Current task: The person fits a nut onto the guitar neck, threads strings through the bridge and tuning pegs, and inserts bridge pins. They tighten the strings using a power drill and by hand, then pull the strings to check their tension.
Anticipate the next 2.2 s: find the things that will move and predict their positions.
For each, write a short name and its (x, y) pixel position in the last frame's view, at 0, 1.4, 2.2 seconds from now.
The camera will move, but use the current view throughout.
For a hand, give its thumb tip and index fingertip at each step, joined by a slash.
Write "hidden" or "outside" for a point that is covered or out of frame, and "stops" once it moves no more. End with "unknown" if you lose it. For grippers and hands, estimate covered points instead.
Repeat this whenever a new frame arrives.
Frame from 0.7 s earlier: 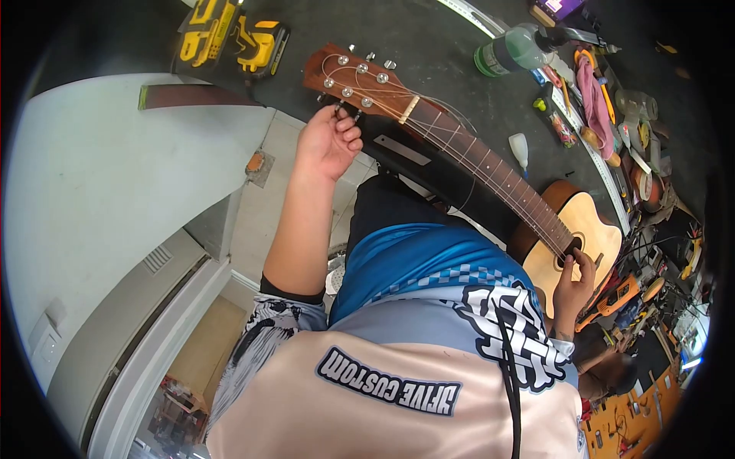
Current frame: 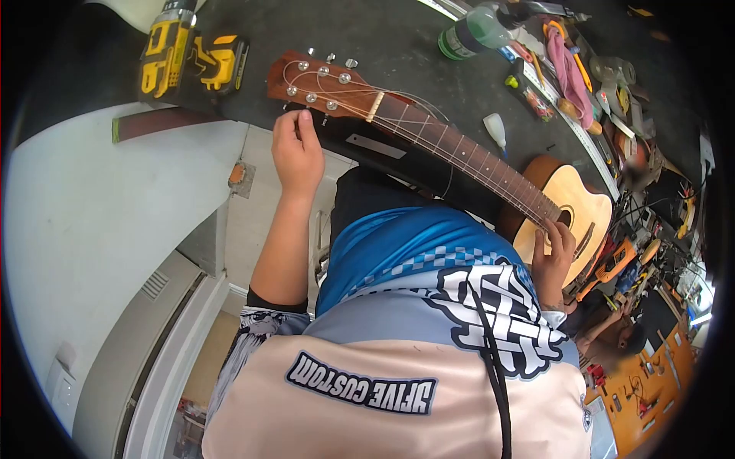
left hand: (305, 112)/(306, 116) (306, 115)/(296, 114) (388, 152)/(364, 114)
right hand: (542, 233)/(549, 222) (573, 238)/(578, 235) (575, 165)/(570, 174)

